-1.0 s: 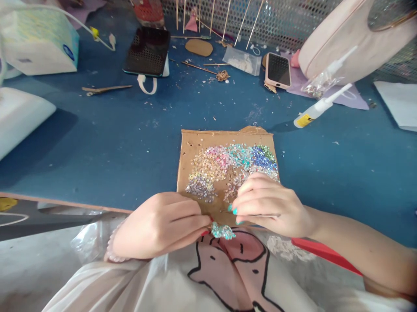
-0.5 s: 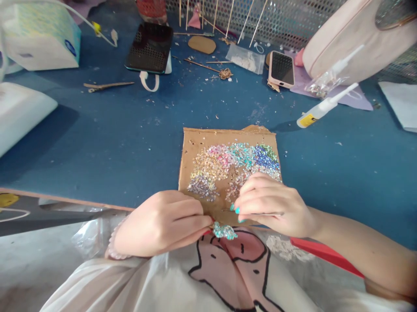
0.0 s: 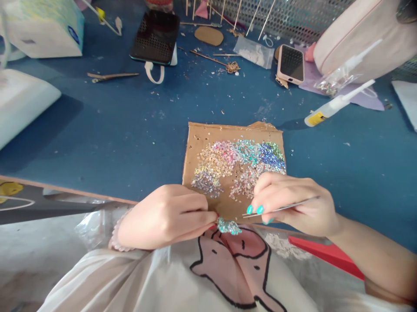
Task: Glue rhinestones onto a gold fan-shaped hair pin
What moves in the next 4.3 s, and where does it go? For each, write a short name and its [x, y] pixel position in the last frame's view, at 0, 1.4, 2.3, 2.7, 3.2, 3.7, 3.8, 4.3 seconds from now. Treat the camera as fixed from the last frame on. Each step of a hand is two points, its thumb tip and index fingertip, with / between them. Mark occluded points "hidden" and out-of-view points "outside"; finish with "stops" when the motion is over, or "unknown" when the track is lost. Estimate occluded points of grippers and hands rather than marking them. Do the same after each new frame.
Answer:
metal tweezers: [277, 209] [279, 216] [281, 219] [282, 220] [283, 221] [284, 222] [284, 222] [288, 231]
right hand: [262, 219]/[259, 219] [262, 228]/[258, 228] [262, 231]/[260, 233] [264, 233]/[261, 235] [264, 234]/[260, 233] [266, 232]/[262, 236] [266, 232]/[262, 236] [271, 240]/[262, 242]

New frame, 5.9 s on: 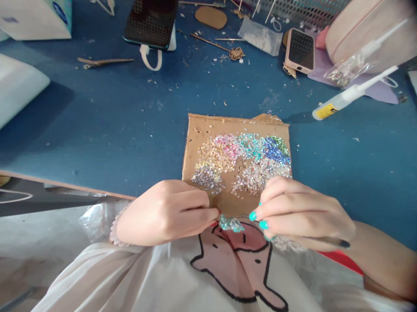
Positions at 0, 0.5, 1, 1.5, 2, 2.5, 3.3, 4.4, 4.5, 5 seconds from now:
gold hair pin with turquoise rhinestones: [231, 224] [231, 224] [231, 224] [232, 220] [246, 223] [252, 229] [249, 231] [247, 231] [245, 233] [239, 245]
metal tweezers: [296, 234] [299, 233] [300, 234] [302, 223] [305, 211] [309, 212] [305, 215] [311, 218] [315, 221] [319, 253]
left hand: [213, 214]/[216, 214] [211, 214]/[217, 215] [212, 215]/[217, 214] [210, 212]/[218, 209] [220, 212]/[236, 213] [226, 216]/[242, 217] [225, 218]/[238, 219] [222, 213]/[235, 222] [221, 214]/[234, 224] [223, 230]/[231, 235]
right hand: [273, 237]/[266, 237] [271, 238]/[268, 235] [273, 238]/[268, 238] [278, 231]/[273, 233] [294, 222]/[293, 216] [302, 225]/[307, 220] [299, 226]/[296, 224] [301, 231]/[303, 230] [302, 235]/[306, 236] [299, 265]/[307, 280]

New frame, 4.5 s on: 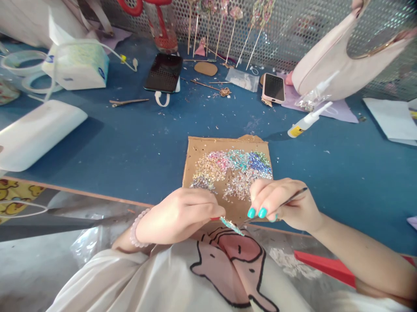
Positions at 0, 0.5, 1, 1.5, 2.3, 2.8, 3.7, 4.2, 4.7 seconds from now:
gold hair pin with turquoise rhinestones: [231, 226] [227, 236] [223, 224] [224, 236] [220, 244] [225, 241] [220, 245] [220, 250] [220, 249]
metal tweezers: [274, 207] [274, 227] [278, 224] [263, 226] [270, 246] [271, 234] [266, 237] [263, 239] [265, 243]
left hand: [212, 211]/[223, 220] [213, 224]/[221, 230] [202, 212]/[212, 222] [205, 219]/[211, 231] [206, 227]/[206, 238] [209, 224]/[218, 232] [216, 242]/[213, 236] [213, 247]/[217, 238] [214, 247]/[217, 236]
right hand: [268, 220]/[266, 217] [266, 241]/[263, 242] [280, 235]/[281, 227] [259, 234]/[258, 230] [256, 248]/[254, 255] [268, 244]/[264, 234] unknown

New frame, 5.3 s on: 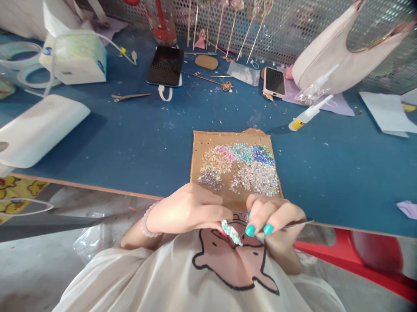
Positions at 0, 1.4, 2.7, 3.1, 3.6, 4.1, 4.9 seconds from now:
gold hair pin with turquoise rhinestones: [231, 233] [233, 230] [234, 229] [234, 230] [235, 230] [235, 228] [243, 168]
metal tweezers: [278, 228] [277, 221] [279, 224] [284, 230] [283, 226] [290, 221] [283, 173]
left hand: [226, 231]/[229, 223] [227, 228]/[231, 219] [227, 228]/[232, 220] [227, 227]/[233, 219] [227, 227]/[235, 218] [229, 225]/[234, 216] [231, 164]/[233, 163]
right hand: [258, 232]/[270, 235] [255, 230]/[269, 227] [257, 232]/[270, 229] [257, 235]/[271, 236] [254, 235]/[271, 233] [271, 227]/[278, 226] [257, 166]/[249, 171]

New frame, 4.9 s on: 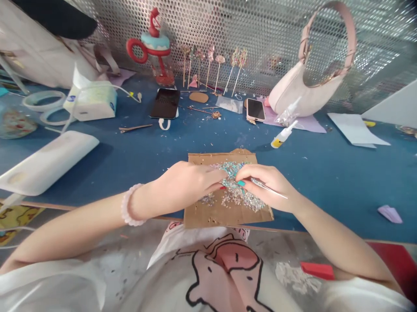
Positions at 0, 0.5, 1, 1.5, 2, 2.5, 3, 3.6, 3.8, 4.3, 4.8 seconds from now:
gold hair pin with turquoise rhinestones: [230, 183] [229, 186] [230, 191] [230, 197] [231, 191] [230, 177] [231, 176] [231, 180] stops
metal tweezers: [263, 185] [264, 189] [266, 198] [267, 201] [272, 189] [274, 196] [269, 191] [265, 194] [265, 192] [265, 187] [264, 186]
left hand: [220, 181]/[222, 179] [221, 187]/[219, 191] [223, 187]/[220, 206] [226, 192]/[229, 215] [227, 192]/[232, 203] [224, 182]/[238, 181] [224, 185]/[239, 173] [228, 189]/[246, 177] stops
right hand: [241, 181]/[235, 185] [242, 184]/[236, 188] [241, 191]/[237, 197] [240, 201]/[237, 202] [288, 190]/[245, 176] [249, 198]/[246, 183] [249, 186]/[241, 174] [240, 194]/[244, 188] [239, 194]/[243, 188] [241, 189]/[242, 186] [242, 188]/[242, 187]

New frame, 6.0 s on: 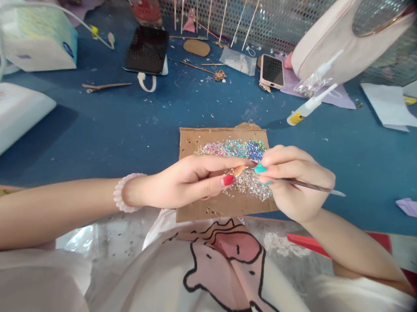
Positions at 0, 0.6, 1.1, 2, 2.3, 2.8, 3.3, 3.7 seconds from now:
metal tweezers: [295, 181] [295, 183] [297, 183] [298, 195] [297, 198] [304, 191] [303, 186] [298, 189]
left hand: [230, 181]/[258, 165] [228, 181]/[264, 163] [232, 176]/[258, 171] [233, 175]/[255, 181] [231, 174]/[253, 182] [233, 174]/[252, 177] [235, 173]/[237, 168] [227, 178]/[234, 167]

